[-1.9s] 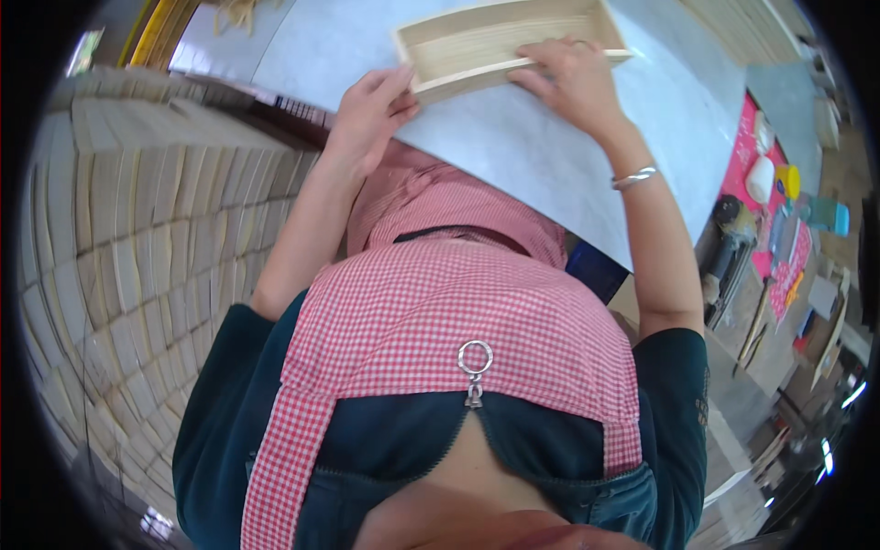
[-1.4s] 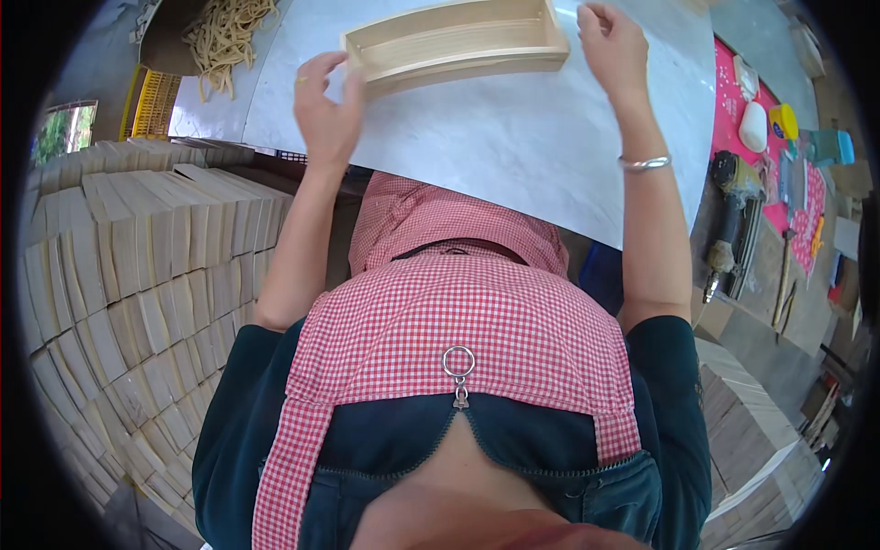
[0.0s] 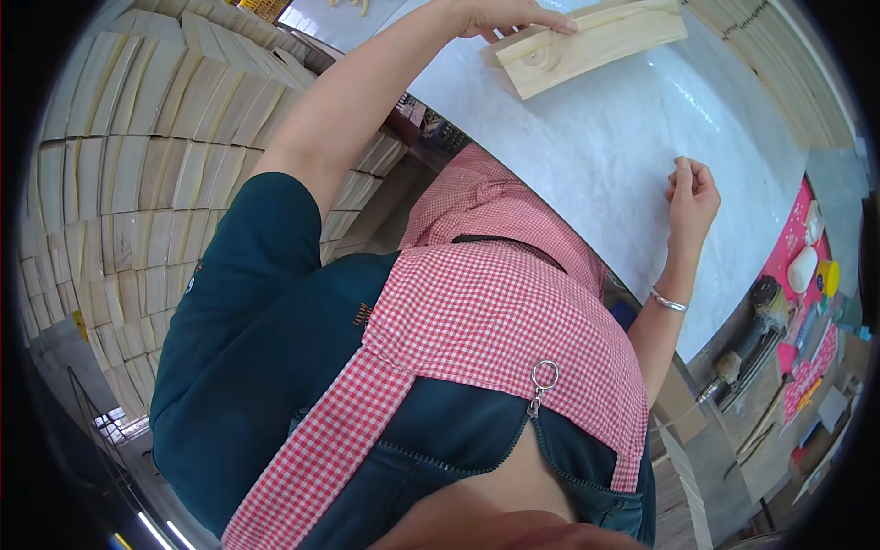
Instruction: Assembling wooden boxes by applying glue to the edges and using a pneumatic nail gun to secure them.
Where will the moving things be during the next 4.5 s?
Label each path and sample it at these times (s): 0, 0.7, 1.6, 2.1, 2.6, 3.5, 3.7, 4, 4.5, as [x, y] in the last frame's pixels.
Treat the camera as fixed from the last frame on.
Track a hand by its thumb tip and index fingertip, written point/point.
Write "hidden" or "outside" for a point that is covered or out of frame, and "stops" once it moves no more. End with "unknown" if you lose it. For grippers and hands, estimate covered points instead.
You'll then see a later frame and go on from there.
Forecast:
open wooden box: [588, 44] [572, 44] [54, 243] hidden hidden hidden hidden hidden hidden
bunch of grooved wooden strips: hidden outside outside outside outside outside outside outside [698, 3]
left hand: [583, 36]/[556, 42] [523, 99]/[539, 80] [70, 251]/[54, 253] [79, 227]/[56, 218] [152, 143]/[118, 132] [428, 75]/[440, 39] [445, 76]/[457, 38] outside outside
right hand: [681, 161]/[674, 165] [673, 167]/[672, 163] [676, 150]/[673, 153] [671, 163]/[670, 159] [726, 152]/[740, 146] unknown

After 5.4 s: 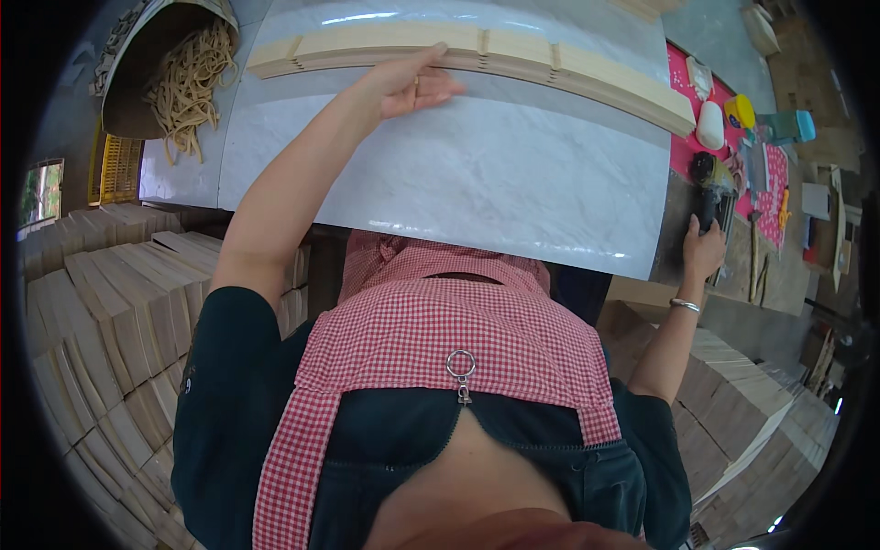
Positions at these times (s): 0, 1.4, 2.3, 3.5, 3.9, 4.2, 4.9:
bunch of grooved wooden strips: [474, 49] [472, 33] [485, 81] [492, 106] [493, 109] [505, 116] [502, 114]
left hand: [444, 51]/[441, 61] [326, 44]/[339, 10] [333, 117]/[334, 74] [322, 170]/[311, 144] [317, 166]/[303, 136] [270, 133]/[249, 122] [267, 131]/[250, 124]
right hand: [694, 219]/[713, 221] [628, 93]/[630, 63] [631, 164]/[639, 130] [695, 223]/[708, 220] [708, 219]/[716, 220] [671, 207]/[674, 207] [666, 208]/[668, 209]

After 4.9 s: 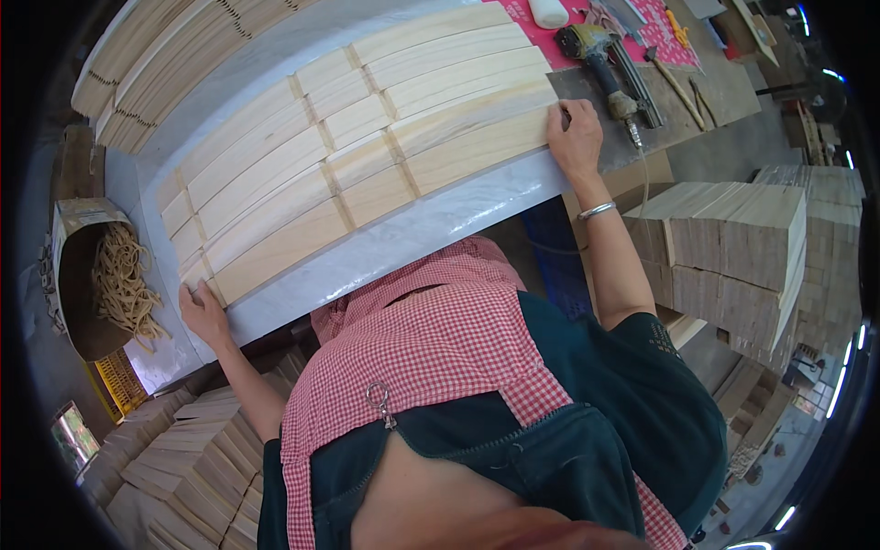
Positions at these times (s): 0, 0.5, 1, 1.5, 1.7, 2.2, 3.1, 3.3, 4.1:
bunch of grooved wooden strips: [357, 140] [356, 141] [350, 136] [353, 139] [353, 137] [355, 135] [344, 145] [349, 142] [367, 124]
left hand: [200, 282]/[186, 284] [183, 259]/[171, 262] [183, 250]/[172, 256] [177, 222]/[166, 228] [179, 223]/[169, 230] [181, 217]/[168, 224] [181, 195]/[168, 199] [186, 193]/[171, 199] [388, 217]/[356, 156]
right hand: [556, 110]/[559, 108] [551, 80]/[556, 77] [538, 76]/[544, 75] [527, 50]/[533, 48] [527, 52]/[532, 50] [528, 45]/[534, 44] [510, 26]/[518, 26] [510, 28]/[518, 27] [596, 91]/[615, 83]

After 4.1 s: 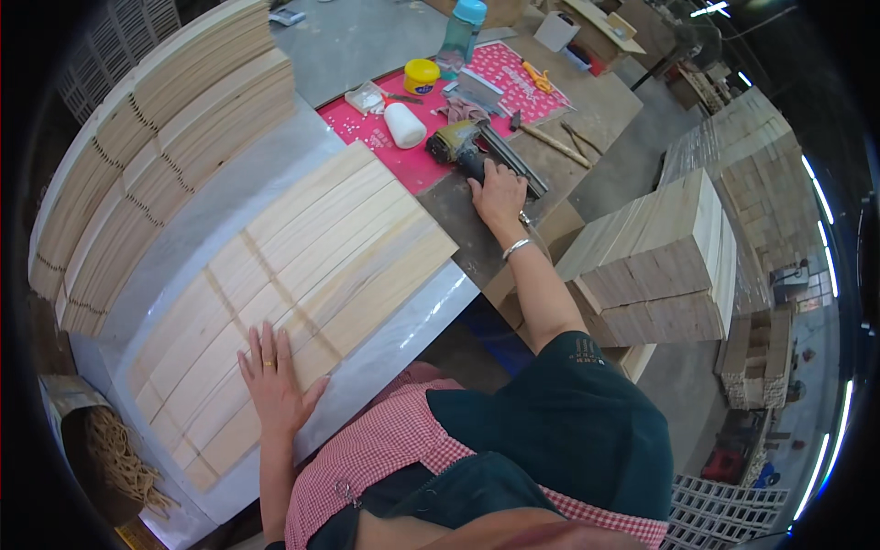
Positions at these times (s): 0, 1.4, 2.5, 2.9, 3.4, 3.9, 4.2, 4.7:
white glue bottle with red nozzle: [403, 124] [424, 144] [445, 165] [471, 194] [511, 237] [423, 145] [411, 139] [434, 151]
right hand: [473, 182]/[489, 166] [427, 133]/[446, 135] [449, 155]/[463, 158] [478, 185]/[490, 185] [519, 226]/[526, 224] [429, 136]/[442, 142] [413, 125]/[430, 134] [439, 141]/[450, 143]

